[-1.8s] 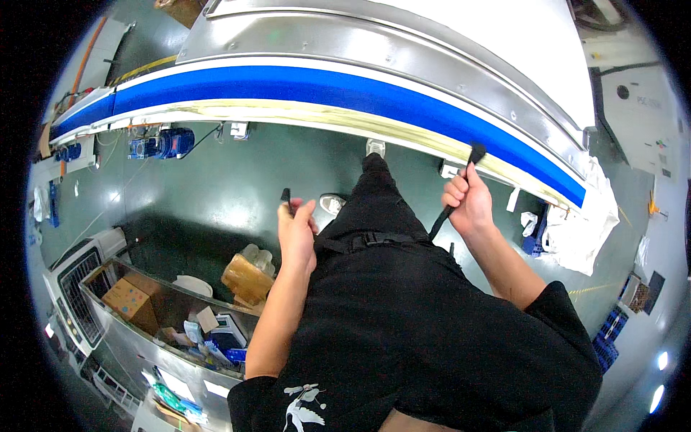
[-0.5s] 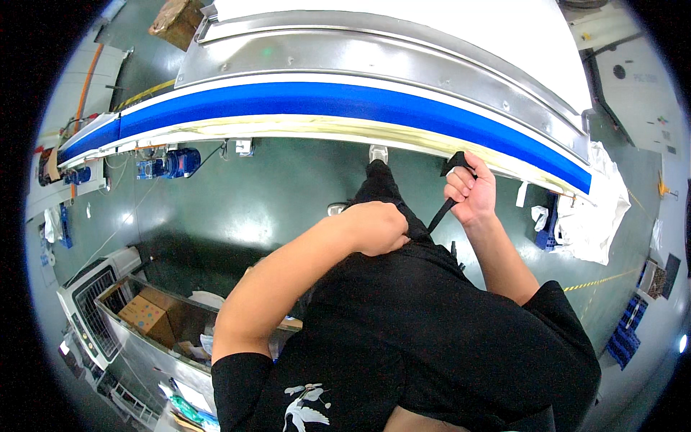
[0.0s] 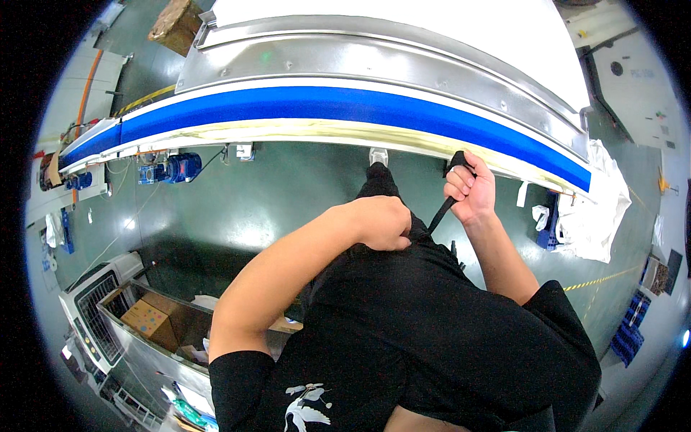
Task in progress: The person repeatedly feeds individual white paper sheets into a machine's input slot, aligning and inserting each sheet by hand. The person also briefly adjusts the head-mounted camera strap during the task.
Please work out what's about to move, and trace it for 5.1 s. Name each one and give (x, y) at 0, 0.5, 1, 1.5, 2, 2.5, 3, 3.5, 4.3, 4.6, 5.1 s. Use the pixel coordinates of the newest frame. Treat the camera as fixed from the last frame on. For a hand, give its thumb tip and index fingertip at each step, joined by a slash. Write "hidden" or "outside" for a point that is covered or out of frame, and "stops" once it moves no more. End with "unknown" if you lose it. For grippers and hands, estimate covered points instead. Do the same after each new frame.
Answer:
left hand: (406, 242)/(398, 236) (408, 242)/(400, 237) (404, 242)/(399, 238) (401, 240)/(395, 234) (401, 237)/(396, 236) (404, 235)/(400, 232) (397, 237)/(392, 232) (394, 240)/(383, 238) (391, 236)/(379, 234) (389, 235)/(374, 235) (392, 236)/(383, 233)
right hand: (469, 151)/(472, 166) (466, 152)/(470, 165) (465, 152)/(468, 167) (463, 152)/(467, 168) (469, 158)/(472, 176) (469, 165)/(480, 153) (411, 236)/(404, 230) (409, 248)/(402, 235) stops

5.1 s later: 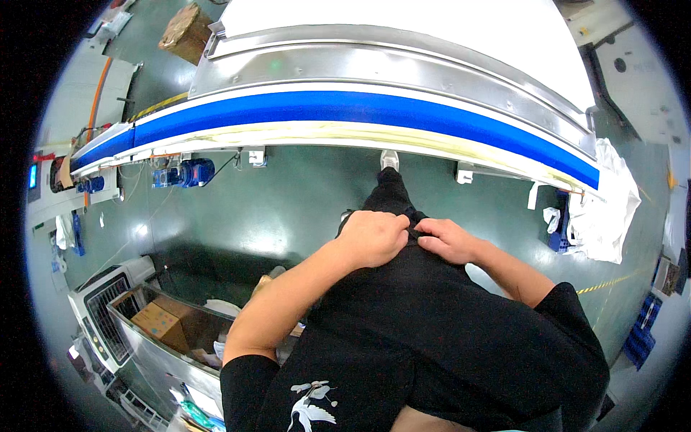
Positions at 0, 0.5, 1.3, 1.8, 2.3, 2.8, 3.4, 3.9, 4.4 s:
left hand: (403, 234)/(395, 232) (412, 235)/(407, 230) (345, 255)/(341, 249) (315, 244)/(303, 241) (332, 271)/(314, 273) (326, 262)/(310, 266) (328, 323)/(326, 322) (335, 320)/(331, 314) (326, 309)/(327, 306)
right hand: (420, 244)/(416, 234) (448, 226)/(468, 218) (457, 205)/(477, 205) (337, 255)/(330, 242) (349, 270)/(350, 261) (378, 228)/(374, 229) (457, 256)/(451, 245) (458, 252)/(452, 244) (475, 261)/(467, 251)

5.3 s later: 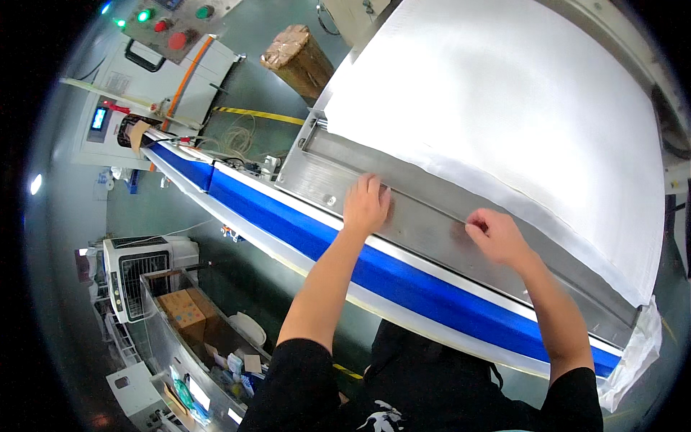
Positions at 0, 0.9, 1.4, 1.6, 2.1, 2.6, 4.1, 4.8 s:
long bundle of white paper sheets: hidden hidden (428, 159) (429, 161) (426, 157) (427, 157) (516, 255) (461, 218)
left hand: (387, 191)/(379, 181) (388, 186)/(382, 171) (344, 127)/(339, 108) (344, 130)/(342, 112) (346, 129)/(345, 115) (345, 133)/(345, 119) (280, 141)/(279, 128) (313, 138)/(314, 135)
right hand: (473, 229)/(474, 228) (360, 107)/(366, 109) (362, 105)/(366, 105) (363, 104)/(367, 104) (363, 104)/(368, 104) (364, 104)/(369, 104) (624, 310)/(627, 302) (634, 318)/(636, 309)

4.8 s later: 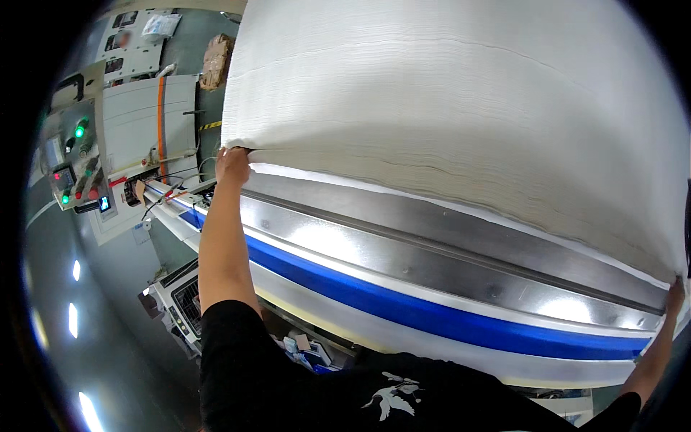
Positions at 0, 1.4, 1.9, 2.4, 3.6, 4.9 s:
long bundle of white paper sheets: (432, 181) (417, 309) (461, 322) (395, 292) stops
left hand: (241, 162)/(243, 156) (237, 248)/(235, 242) (242, 220)/(241, 212) (263, 193)/(255, 184) (284, 179)/(272, 165) (248, 149)/(237, 132)
right hand: (676, 283)/(680, 271) (633, 367)/(632, 367) (596, 373)/(601, 357) (595, 331)/(597, 328) (250, 117)/(256, 113) (251, 114)/(256, 109)

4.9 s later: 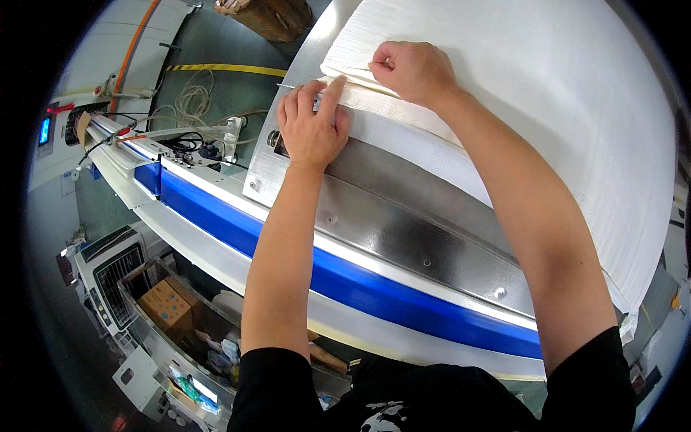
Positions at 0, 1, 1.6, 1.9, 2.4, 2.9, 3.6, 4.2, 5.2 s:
long bundle of white paper sheets: (448, 135) (455, 173) (526, 236) (531, 245) (525, 252) (464, 330) (421, 322) (443, 322) (443, 322)
left hand: (338, 107)/(343, 78) (308, 136)/(329, 97) (275, 99)/(276, 90) (256, 102)/(259, 95) (256, 94)/(279, 84) (220, 231)/(232, 224) (205, 220)/(199, 220) (256, 189)/(255, 175) (378, 172)/(368, 152)
right hand: (378, 66)/(381, 65) (496, 183)/(499, 183) (619, 287)/(610, 295) (620, 309)/(619, 307) (627, 326)/(630, 315) (599, 368)/(599, 359) (579, 366)/(579, 365) (565, 359)/(566, 352) (377, 82)/(379, 77)

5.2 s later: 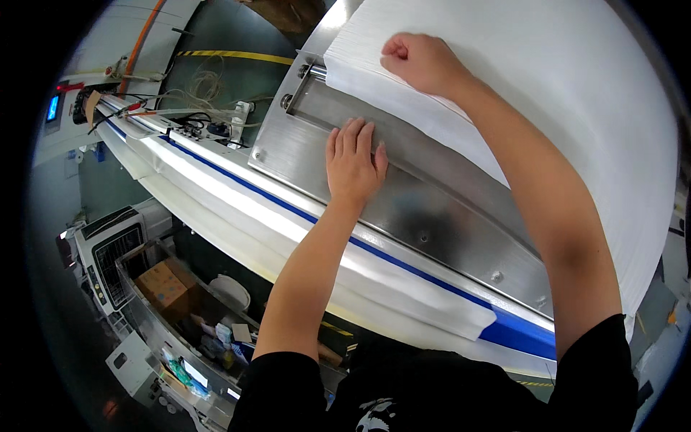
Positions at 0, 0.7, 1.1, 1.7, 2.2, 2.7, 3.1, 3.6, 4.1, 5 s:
long bundle of white paper sheets: hidden hidden (450, 118) (449, 118) (528, 202) (567, 245) (567, 250) (591, 265) (493, 334) (492, 334)
left hand: (382, 145)/(373, 126) (365, 106)/(351, 76) (354, 83)/(353, 56) (346, 91)/(346, 74) (318, 94)/(336, 73) (278, 68)/(279, 63) (258, 73)/(262, 66) (223, 64)/(249, 54) (229, 223)/(233, 219) (238, 160)/(238, 149)
right hand: (385, 57)/(387, 54) (382, 48)/(387, 46) (387, 45)/(390, 45) (381, 46)/(384, 45) (573, 219)/(568, 233) (621, 291)/(613, 300) (617, 314)/(618, 309) (631, 340)/(633, 330) (588, 372)/(587, 367) (561, 369)/(562, 360)

